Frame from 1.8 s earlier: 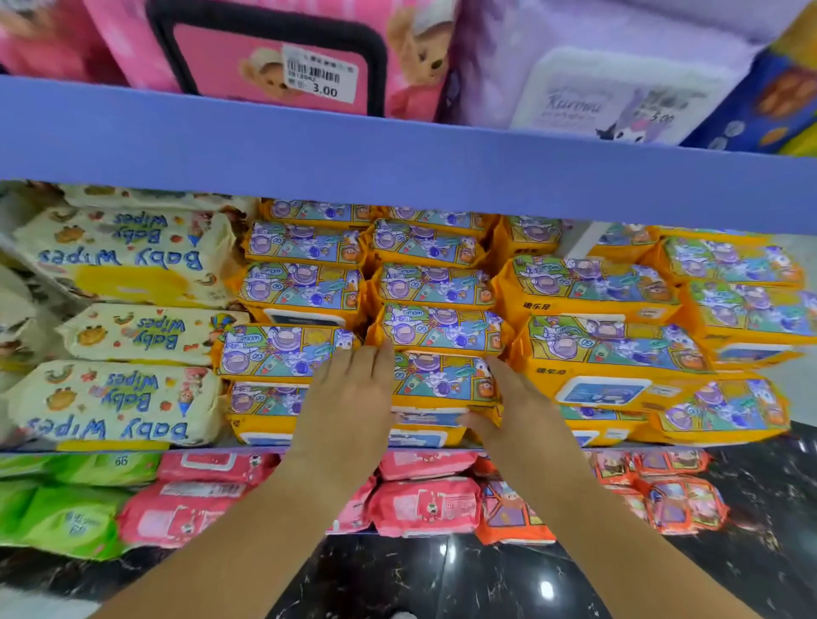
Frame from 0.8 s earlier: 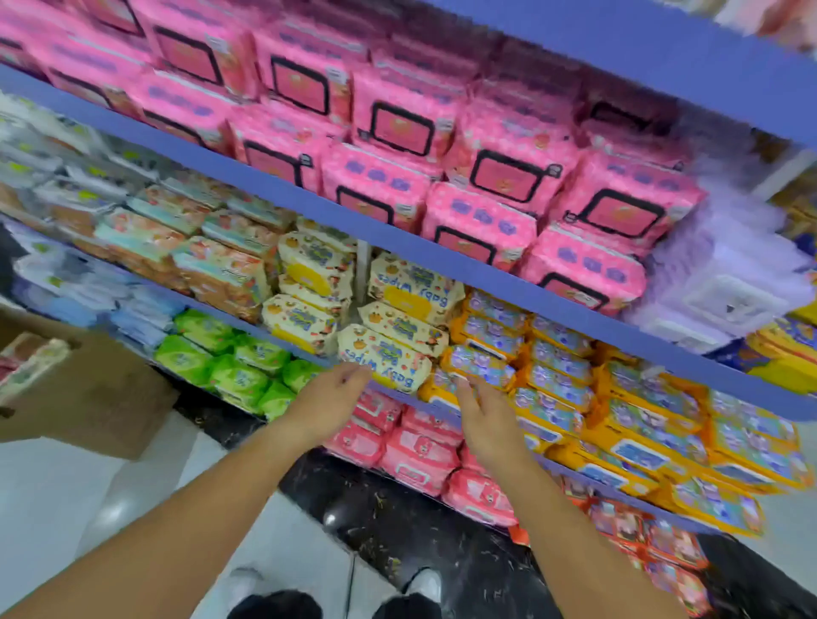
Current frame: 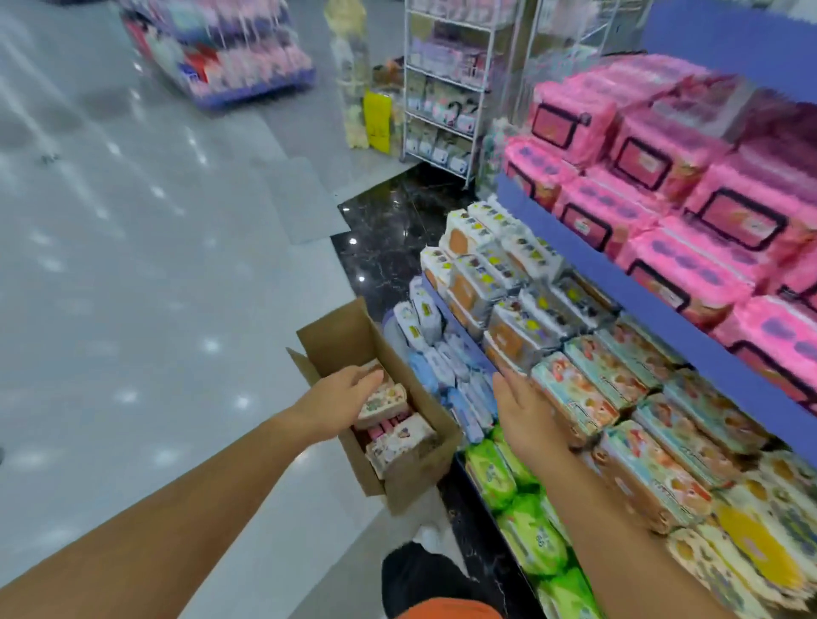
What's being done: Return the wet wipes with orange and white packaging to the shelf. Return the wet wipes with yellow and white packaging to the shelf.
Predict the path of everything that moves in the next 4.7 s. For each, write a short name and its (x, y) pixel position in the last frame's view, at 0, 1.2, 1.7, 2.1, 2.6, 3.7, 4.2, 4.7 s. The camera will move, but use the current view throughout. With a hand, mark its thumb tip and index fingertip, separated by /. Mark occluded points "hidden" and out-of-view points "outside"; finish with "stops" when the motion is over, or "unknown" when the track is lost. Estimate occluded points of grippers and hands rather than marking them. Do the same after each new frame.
cream Baby Wipes pack with yellow lid: (382, 402) (382, 402) (377, 405) (382, 413) (386, 416) (345, 251) (332, 37) outside
white wipes pack with family picture: (401, 444) (401, 444) (401, 443) (402, 445) (402, 449) (383, 344) (469, 180) outside
left hand: (383, 365)/(382, 378) (368, 378)/(367, 378) (378, 414)/(379, 411) (376, 418)/(382, 415) (382, 414)/(379, 423) (333, 252)/(341, 244) (302, 40)/(339, 27) outside
right hand: (494, 373)/(501, 362) (401, 412)/(404, 425) (392, 436)/(400, 442) (393, 437)/(402, 443) (395, 440)/(404, 446) (361, 328)/(388, 336) (393, 146)/(435, 140) outside

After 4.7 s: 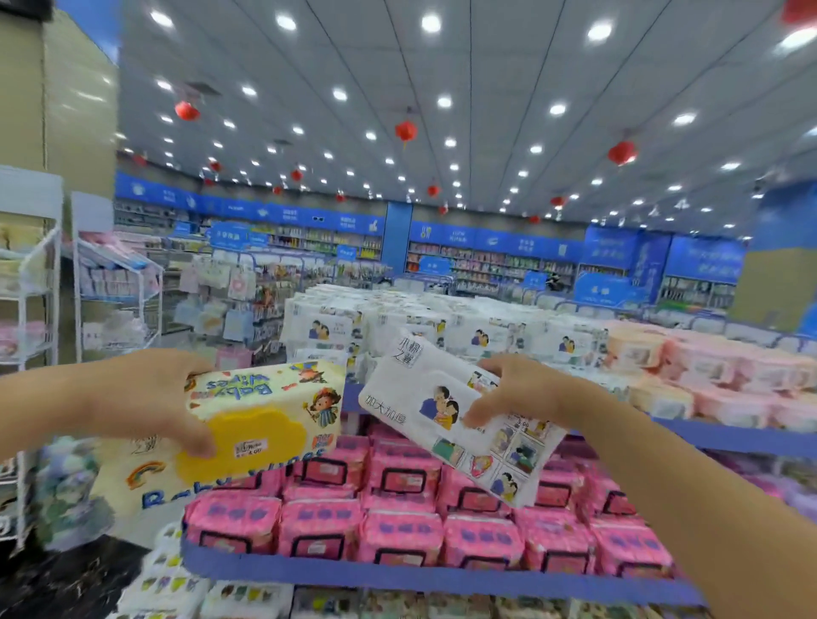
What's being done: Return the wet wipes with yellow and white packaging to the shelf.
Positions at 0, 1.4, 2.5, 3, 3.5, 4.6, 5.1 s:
cream Baby Wipes pack with yellow lid: (230, 440) (495, 372) (676, 487) (536, 543) outside outside outside
white wipes pack with family picture: (460, 419) (502, 331) (509, 347) (509, 347) (509, 347) hidden hidden
left hand: (224, 453)/(228, 405) (485, 378)/(478, 355) (653, 455)/(607, 467) (500, 512)/(479, 533) outside outside outside
right hand: (468, 420)/(473, 384) (550, 327)/(530, 329) (718, 470)/(684, 458) (568, 524)/(543, 522) outside outside outside

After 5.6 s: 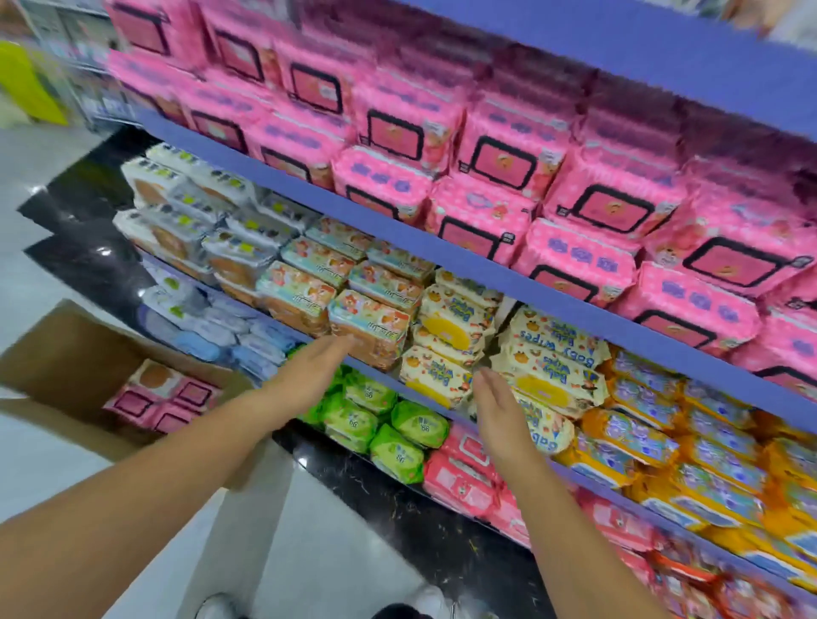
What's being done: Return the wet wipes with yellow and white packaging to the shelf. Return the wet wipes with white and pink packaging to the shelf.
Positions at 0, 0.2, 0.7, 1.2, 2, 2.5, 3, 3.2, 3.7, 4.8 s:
white wipes pack with brown bear lid: (156, 378) (156, 378) (156, 378) (156, 378) (155, 375) (155, 382) (158, 374) (158, 374) (143, 370) outside
pink wipes pack with black-rimmed lid: (194, 393) (194, 393) (194, 393) (194, 393) (194, 393) (197, 399) (201, 395) (199, 395) (190, 397) (95, 316)
left hand: (342, 329)/(341, 330) (181, 339)/(199, 335) outside (26, 338)/(38, 348) (156, 378)/(143, 380) (151, 389)/(141, 381) (155, 379)/(156, 375) (152, 376)/(152, 375) (147, 377)/(135, 371) outside/(0, 268)
right hand: (464, 370)/(470, 359) (322, 345)/(341, 335) (81, 344)/(117, 340) (102, 354)/(124, 359) (200, 390)/(195, 399) (197, 399)/(210, 409) (201, 399)/(210, 405) (199, 395)/(210, 398) (183, 393)/(202, 396) (58, 311)/(105, 315)

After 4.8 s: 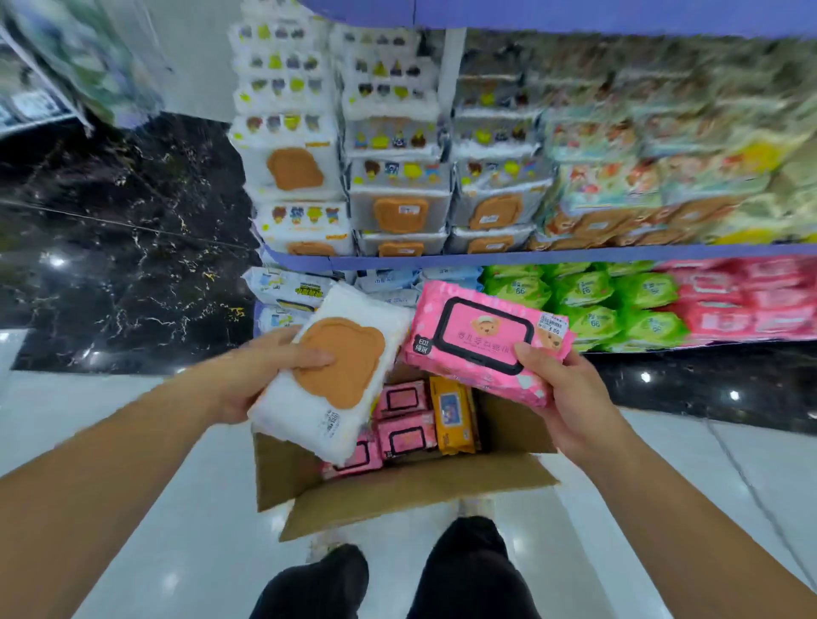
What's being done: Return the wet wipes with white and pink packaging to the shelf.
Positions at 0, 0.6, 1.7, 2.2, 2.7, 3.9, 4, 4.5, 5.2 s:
white wipes pack with brown bear lid: (332, 370) outside outside outside outside (499, 85) (440, 151) (298, 193) (311, 199)
pink wipes pack with black-rimmed lid: (488, 342) outside outside outside outside stops

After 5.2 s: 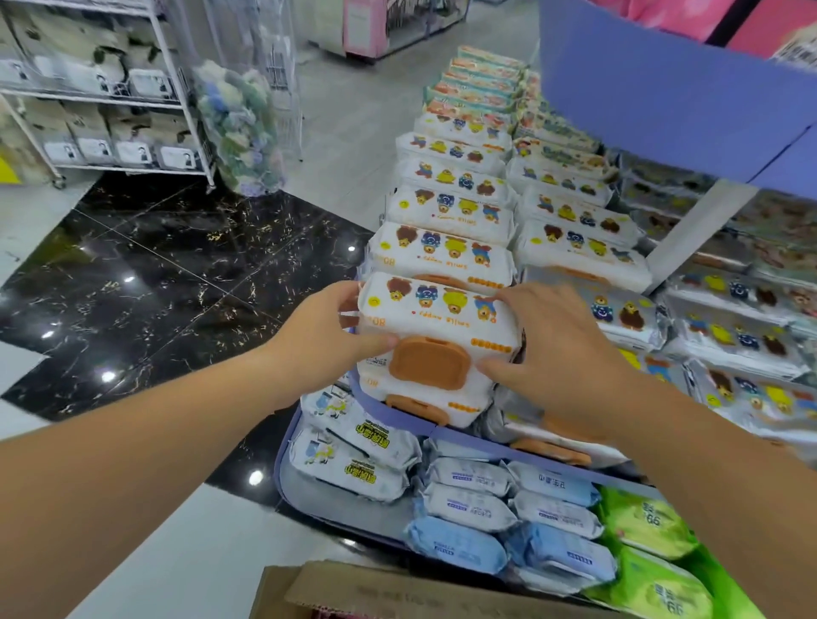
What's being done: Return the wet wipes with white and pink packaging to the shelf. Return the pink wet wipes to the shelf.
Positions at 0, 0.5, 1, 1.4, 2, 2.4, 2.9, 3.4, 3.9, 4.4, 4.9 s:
left hand: (397, 346)/(380, 297) (429, 496)/(401, 461) outside outside outside outside outside unknown
right hand: (477, 355)/(495, 288) (576, 532)/(546, 454) outside outside outside outside outside unknown

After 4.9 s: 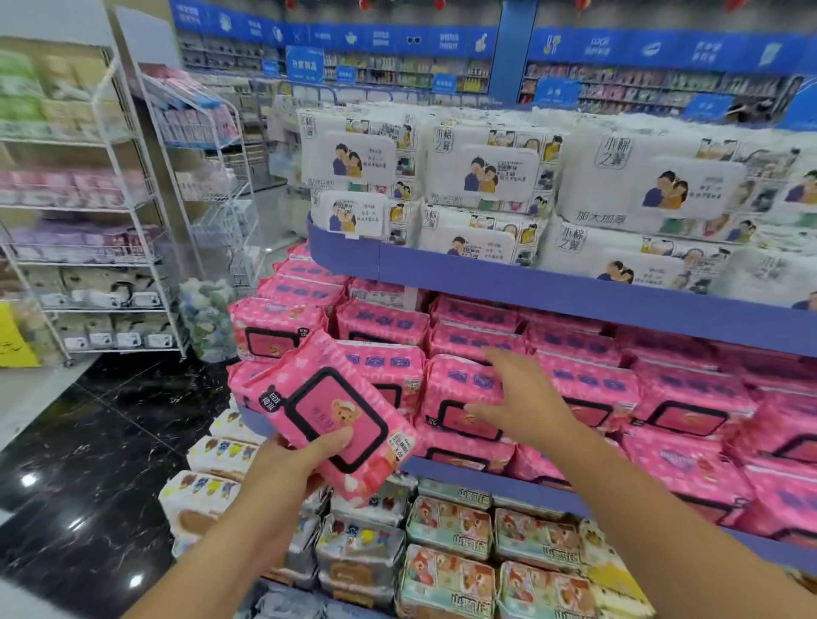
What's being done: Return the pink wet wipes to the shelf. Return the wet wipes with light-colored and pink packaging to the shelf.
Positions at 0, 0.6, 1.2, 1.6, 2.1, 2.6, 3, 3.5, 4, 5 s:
pink wipes pack with black-rimmed lid: (334, 416) (265, 354) (253, 350) (282, 362) (285, 357) (264, 358) (269, 361) (269, 361) hidden hidden
pink wipes pack with black-rimmed lid: (467, 398) (484, 399) (484, 399) (484, 399) (484, 399) (484, 399) (484, 399) (484, 399) hidden hidden
left hand: (350, 440)/(344, 422) (194, 357)/(216, 356) (217, 376)/(225, 331) (249, 381)/(254, 340) (247, 378)/(249, 338) (215, 373)/(209, 351) (173, 435)/(195, 418) outside outside outside
right hand: (464, 404)/(482, 351) (274, 377)/(309, 342) (245, 365)/(269, 309) (282, 385)/(308, 337) (286, 383)/(304, 340) (251, 363)/(285, 335) (255, 443)/(288, 426) outside outside outside

